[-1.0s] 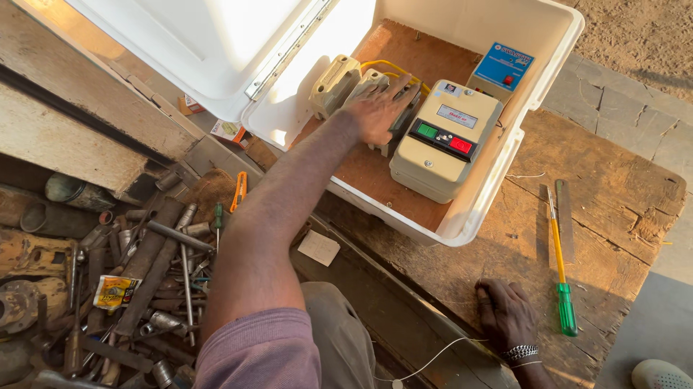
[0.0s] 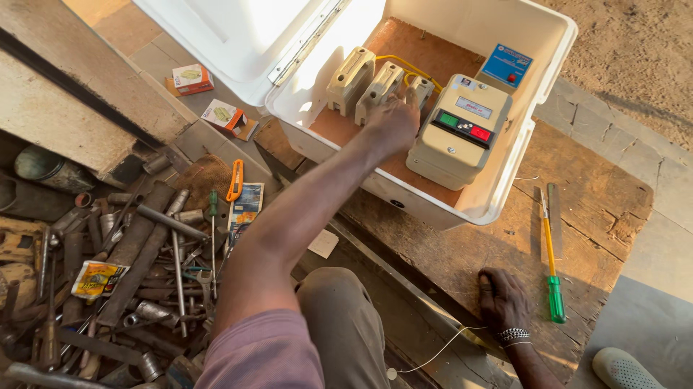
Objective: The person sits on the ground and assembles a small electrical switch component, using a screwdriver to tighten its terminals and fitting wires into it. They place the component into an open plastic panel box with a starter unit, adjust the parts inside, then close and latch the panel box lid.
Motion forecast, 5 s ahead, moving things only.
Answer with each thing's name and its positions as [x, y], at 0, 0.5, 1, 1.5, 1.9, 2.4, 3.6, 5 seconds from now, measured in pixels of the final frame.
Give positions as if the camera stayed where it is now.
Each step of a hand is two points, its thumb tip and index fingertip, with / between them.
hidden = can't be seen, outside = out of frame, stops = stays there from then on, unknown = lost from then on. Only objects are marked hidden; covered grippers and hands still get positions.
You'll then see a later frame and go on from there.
white plastic panel box with hinged lid: [417, 113] [416, 107] [429, 122] [452, 143] [447, 137] [491, 150] [492, 126] [479, 129]
thin white wire: [444, 348] [439, 350] [448, 351] [434, 333] [429, 327] [415, 296] [467, 322] [434, 282]
beige ceramic fuse holder: [414, 99] [444, 130] [444, 130] [444, 130] [444, 130] [444, 130] hidden hidden
left hand: [412, 134]/[410, 90] [471, 223]/[459, 226] [490, 244]/[480, 252] [498, 278]/[501, 252] outside [398, 122]/[404, 52] [394, 223]/[425, 184] [411, 233]/[414, 180]
right hand: [483, 276]/[483, 274] [480, 274]/[480, 272] [481, 280]/[483, 280] [489, 281]/[493, 269] [483, 272]/[488, 269] [610, 214]/[609, 214] [506, 255]/[510, 240] [496, 180]/[498, 171]

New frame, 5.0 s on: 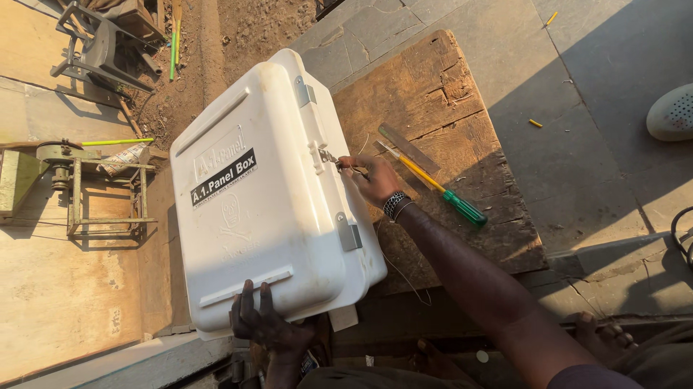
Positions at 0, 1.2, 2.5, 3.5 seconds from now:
white plastic panel box with hinged lid: [271, 194] [239, 232] [273, 257] [273, 257]
yellow screwdriver with green handle: [435, 186] [444, 198] outside outside
flat metal blade: [408, 149] [417, 164] hidden hidden
thin white wire: [401, 276] [465, 254] hidden [434, 316]
left hand: [317, 295]/[264, 282] [321, 292]/[278, 253] outside [385, 362]/[402, 376]
right hand: [348, 171]/[344, 162] [433, 168]/[444, 147] [433, 287]/[443, 278] [558, 240]/[536, 237]

